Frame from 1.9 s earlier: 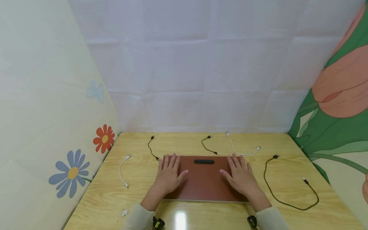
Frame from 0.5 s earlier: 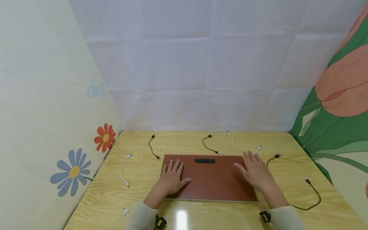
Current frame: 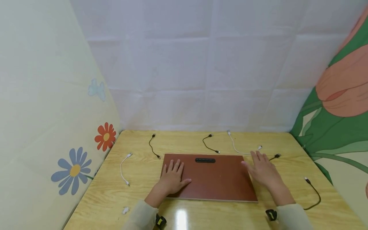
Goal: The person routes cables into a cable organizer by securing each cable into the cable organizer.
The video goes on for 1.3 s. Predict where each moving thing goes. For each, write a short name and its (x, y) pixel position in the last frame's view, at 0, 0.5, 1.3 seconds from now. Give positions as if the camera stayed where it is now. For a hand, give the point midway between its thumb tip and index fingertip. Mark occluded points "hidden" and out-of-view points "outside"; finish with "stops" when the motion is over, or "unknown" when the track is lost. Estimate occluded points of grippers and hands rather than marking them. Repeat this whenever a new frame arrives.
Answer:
right hand: (250, 158) (257, 156) (268, 155)

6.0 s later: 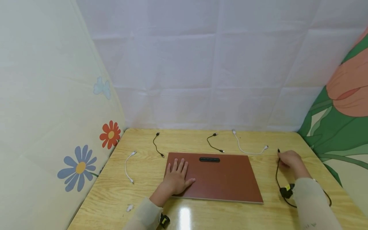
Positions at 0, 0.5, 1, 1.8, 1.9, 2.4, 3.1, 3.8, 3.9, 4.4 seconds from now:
long black USB cable: hidden hidden (288, 205) (283, 203) (282, 202) (278, 201) (272, 202) (268, 203) (267, 202) (263, 201)

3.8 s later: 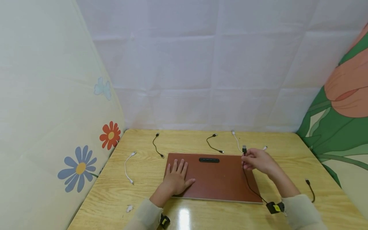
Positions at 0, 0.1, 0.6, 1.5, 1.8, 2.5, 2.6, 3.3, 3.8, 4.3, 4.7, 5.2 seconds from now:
long black USB cable: (267, 203) (266, 202) (262, 201) (259, 200) (258, 200) (256, 199) (256, 199) (252, 200) (250, 200) (249, 200) (247, 200) (246, 200)
right hand: (245, 161) (244, 161) (239, 162) (233, 162) (231, 162) (229, 162) (229, 162) (224, 163) (221, 164) (219, 164) stops

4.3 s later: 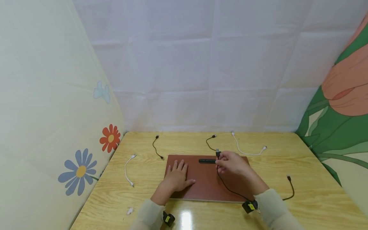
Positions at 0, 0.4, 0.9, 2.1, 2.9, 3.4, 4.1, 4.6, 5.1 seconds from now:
long black USB cable: (249, 200) (247, 200) (246, 200) (240, 203) stops
left hand: (193, 173) (205, 175) (218, 178) (220, 185) stops

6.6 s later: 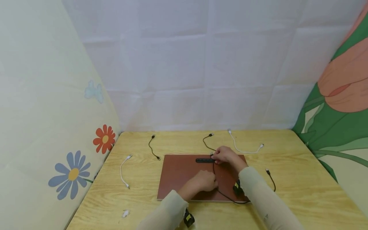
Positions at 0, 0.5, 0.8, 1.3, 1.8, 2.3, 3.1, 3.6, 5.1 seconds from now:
left hand: (216, 187) (217, 187) (217, 187) (213, 184) (203, 176) (195, 173) stops
right hand: (216, 160) (215, 160) (216, 160) (218, 160) (224, 155) (232, 149) (239, 146) (241, 150) (242, 150)

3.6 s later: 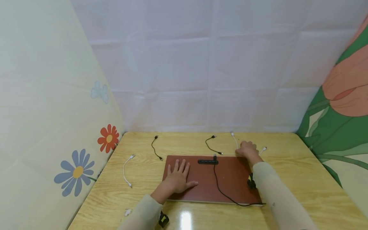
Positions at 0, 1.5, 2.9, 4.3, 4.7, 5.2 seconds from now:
white USB cable: (241, 150) (241, 149) (243, 137) (232, 133) (225, 133) (224, 138)
right hand: (243, 152) (245, 152) (248, 135) (239, 130) (234, 131) (229, 135)

